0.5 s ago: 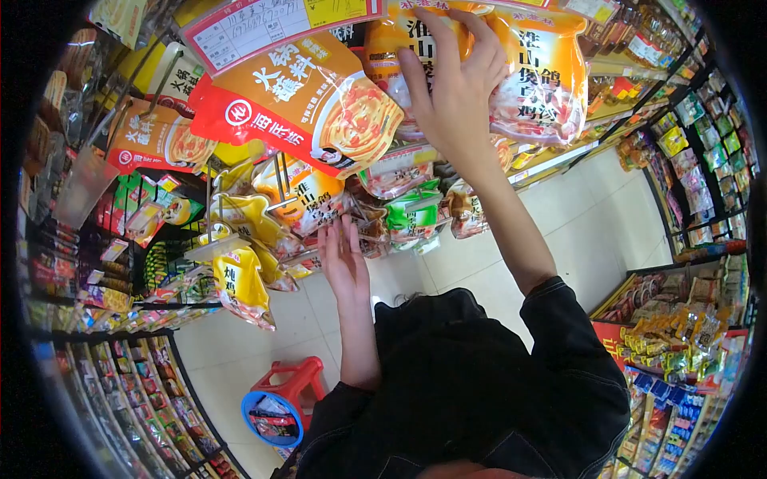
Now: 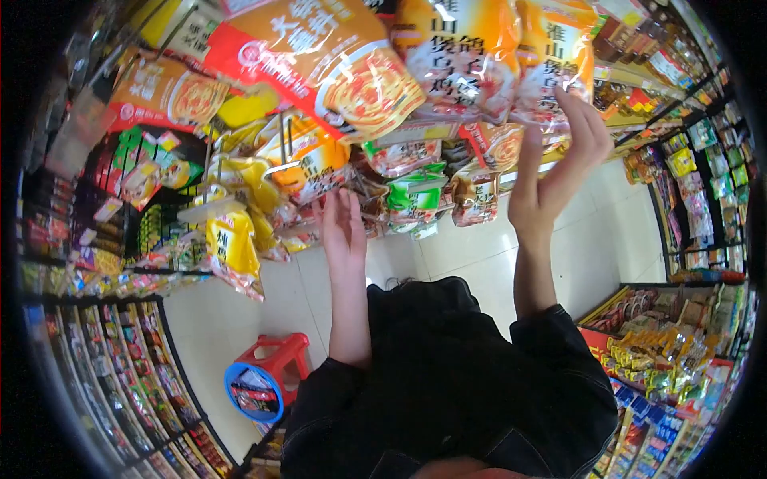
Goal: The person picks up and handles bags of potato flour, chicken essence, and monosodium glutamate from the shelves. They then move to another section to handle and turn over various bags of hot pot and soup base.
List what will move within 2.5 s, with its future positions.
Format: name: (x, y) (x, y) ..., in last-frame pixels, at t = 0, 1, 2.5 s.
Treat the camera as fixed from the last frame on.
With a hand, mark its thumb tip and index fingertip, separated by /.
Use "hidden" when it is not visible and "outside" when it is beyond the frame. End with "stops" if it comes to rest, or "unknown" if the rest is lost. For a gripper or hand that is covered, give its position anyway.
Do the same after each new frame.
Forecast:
orange and white soup base bag: (304, 159) (308, 169) (574, 118)
left hand: (326, 197)/(324, 192) (326, 253)/(313, 227) (498, 266)/(489, 212)
right hand: (531, 125)/(559, 92) (326, 168)/(344, 156) (606, 93)/(614, 54)

